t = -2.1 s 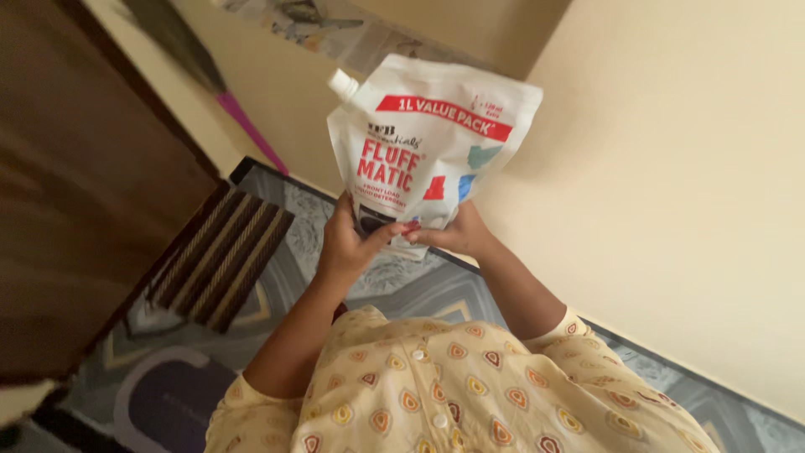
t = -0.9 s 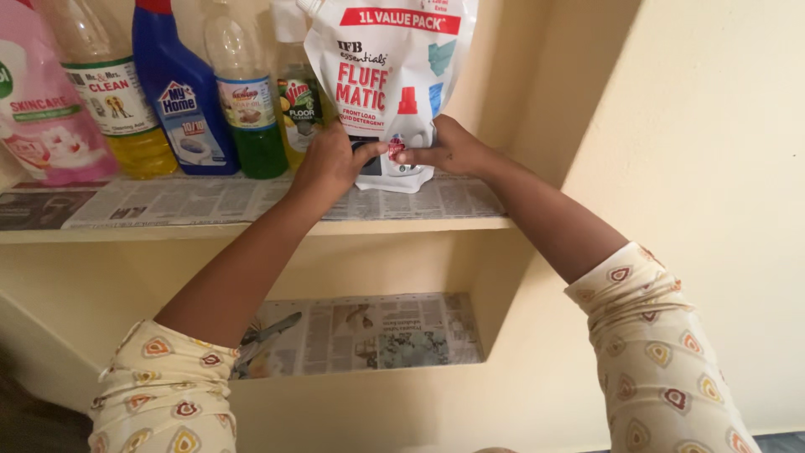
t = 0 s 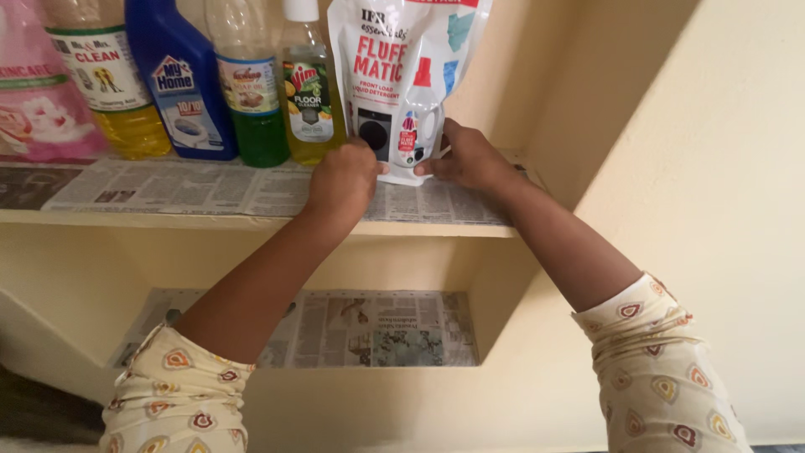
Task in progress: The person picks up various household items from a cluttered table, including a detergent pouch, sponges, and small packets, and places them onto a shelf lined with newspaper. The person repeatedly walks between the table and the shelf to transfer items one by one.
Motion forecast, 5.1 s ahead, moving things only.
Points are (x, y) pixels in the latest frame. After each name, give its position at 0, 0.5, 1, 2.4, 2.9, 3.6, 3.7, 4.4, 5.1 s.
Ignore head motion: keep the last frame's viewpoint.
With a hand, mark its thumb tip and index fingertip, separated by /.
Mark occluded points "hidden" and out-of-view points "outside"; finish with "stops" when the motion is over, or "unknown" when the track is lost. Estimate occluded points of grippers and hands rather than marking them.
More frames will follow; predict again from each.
white Fluff Matic detergent pouch: (400, 69) (398, 105) (398, 181) hidden hidden hidden hidden hidden hidden
left hand: (387, 169)/(362, 166) (364, 162)/(363, 165) (395, 293)/(387, 263) outside outside unknown
right hand: (419, 174)/(433, 139) (414, 172)/(436, 128) (448, 287)/(456, 256) outside outside unknown

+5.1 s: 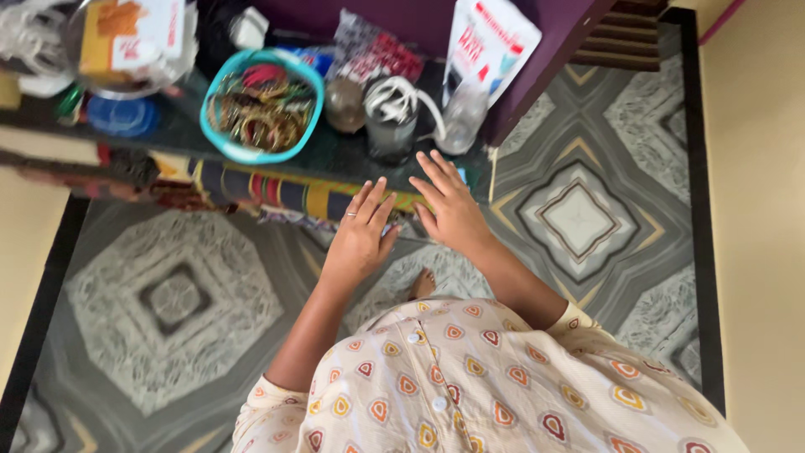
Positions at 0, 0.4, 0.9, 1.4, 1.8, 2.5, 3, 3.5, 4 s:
white Fluff Matic detergent pouch: (487, 53) (487, 53) (487, 57) (488, 74) (493, 7) (538, 115) (722, 184) outside outside
left hand: (398, 231)/(393, 195) (452, 141)/(450, 100) (470, 34)/outside (489, 20)/(498, 20) outside outside outside outside outside
right hand: (417, 206)/(412, 180) (455, 118)/(458, 91) (490, 63)/(509, 37) (488, 82)/(505, 64) (476, 65)/(516, 44) (452, 149)/(492, 123) (607, 214)/(628, 194) (780, 244)/(800, 221) outside

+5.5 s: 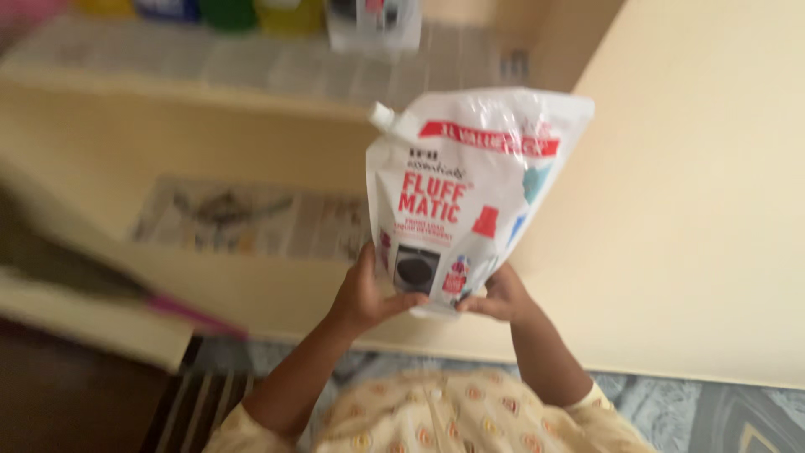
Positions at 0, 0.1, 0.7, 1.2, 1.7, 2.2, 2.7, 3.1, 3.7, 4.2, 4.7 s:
white Fluff Matic detergent pouch: (374, 19) (374, 19) (374, 19) (374, 19) (374, 19) (374, 19) (374, 19) (334, 34) (335, 28) (328, 35) (333, 34)
white Fluff Matic detergent pouch: (459, 199) (453, 194) outside (415, 7) outside (422, 1) (419, 22) (424, 28) (426, 25) (415, 34) (395, 51)
left hand: (423, 302)/(390, 235) (409, 290)/(379, 216) (379, 104)/(347, 31) (397, 96)/(366, 50) (401, 96)/(399, 51) (403, 94)/(412, 48) (401, 94)/(390, 62) (378, 73)/(380, 41) (376, 99)/(367, 57) (372, 82)/(347, 40) (332, 81)/(290, 43)
right hand: (463, 309)/(465, 247) (449, 304)/(451, 244) (411, 122)/(448, 69) (406, 100)/(458, 54) (413, 108)/(411, 68) (418, 115)/(421, 71) (421, 116)/(421, 75) (402, 114)/(394, 70) (416, 110)/(407, 60) (402, 108)/(409, 65) (335, 97)/(365, 43)

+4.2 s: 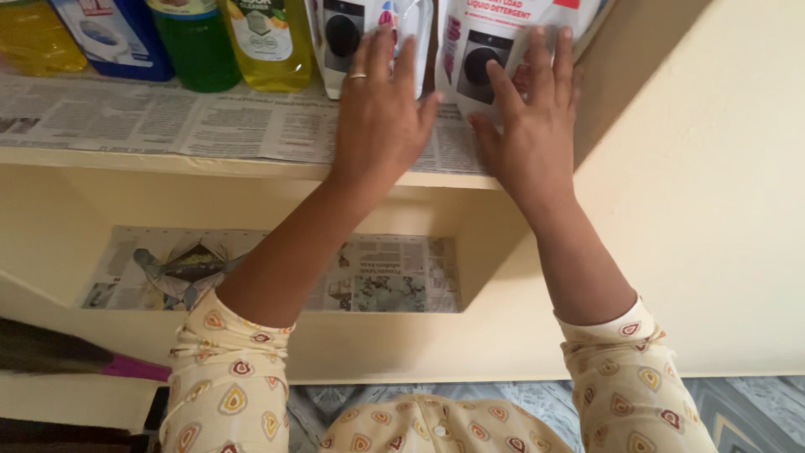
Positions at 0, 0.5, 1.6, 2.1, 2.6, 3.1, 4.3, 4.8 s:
white Fluff Matic detergent pouch: (367, 23) (359, 21) (367, 51) (358, 34) (354, 33) (346, 57) (346, 57) hidden
white Fluff Matic detergent pouch: (516, 28) (494, 60) (494, 60) (494, 60) (494, 60) (494, 60) (494, 60) hidden
left hand: (440, 92)/(405, 35) (378, 90)/(317, 38) (369, 104)/(325, 39) (375, 102)/(326, 52) (365, 87)/(310, 47) (391, 127)/(369, 74) (391, 334)/(403, 297) outside/(576, 412)
right hand: (477, 123)/(493, 67) (388, 114)/(432, 40) (391, 131)/(410, 68) (391, 128)/(403, 65) (395, 128)/(414, 67) (405, 117)/(427, 62) (399, 336)/(440, 299) (557, 445)/(616, 430)

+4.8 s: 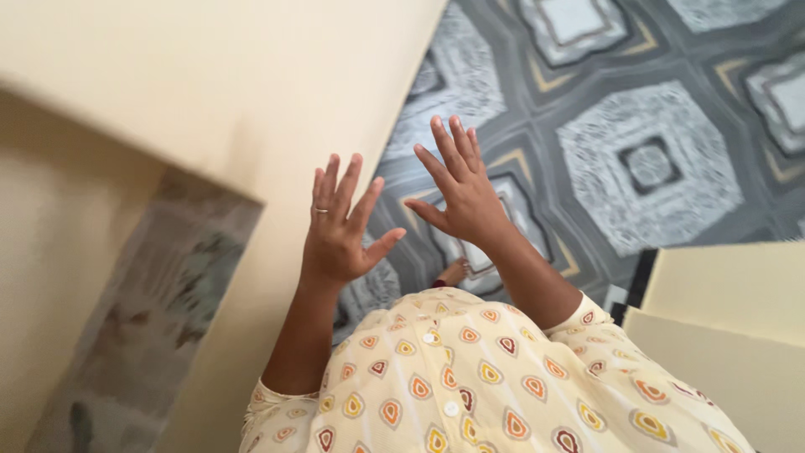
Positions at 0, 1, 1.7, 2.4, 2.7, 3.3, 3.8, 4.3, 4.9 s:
left hand: (403, 230)/(380, 179) (764, 53)/outside outside outside outside outside outside outside outside
right hand: (405, 202)/(415, 145) (782, 63)/outside outside outside outside outside outside outside outside

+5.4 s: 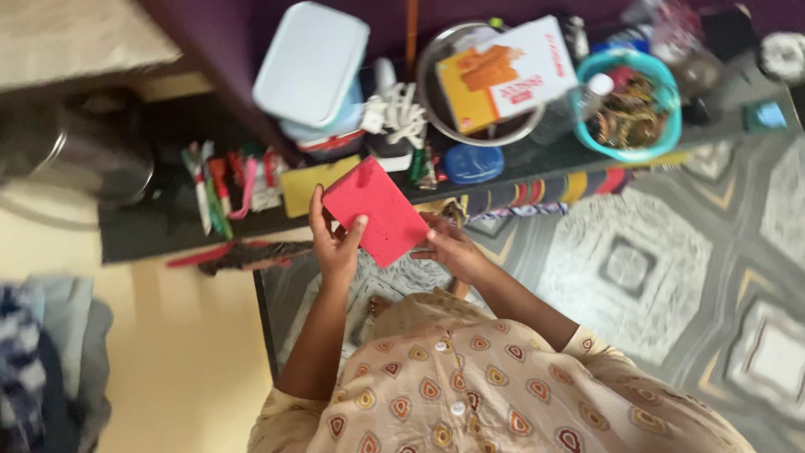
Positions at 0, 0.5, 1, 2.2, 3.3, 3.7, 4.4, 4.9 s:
red rectangular sponge: (375, 211) (515, 232) (702, 247) outside outside outside outside outside
left hand: (362, 218)/(318, 188) (521, 227)/(493, 177) (690, 270)/(674, 232) outside outside outside outside outside
right hand: (433, 232)/(417, 216) (559, 264)/(543, 236) (746, 282)/(727, 264) outside outside outside outside outside

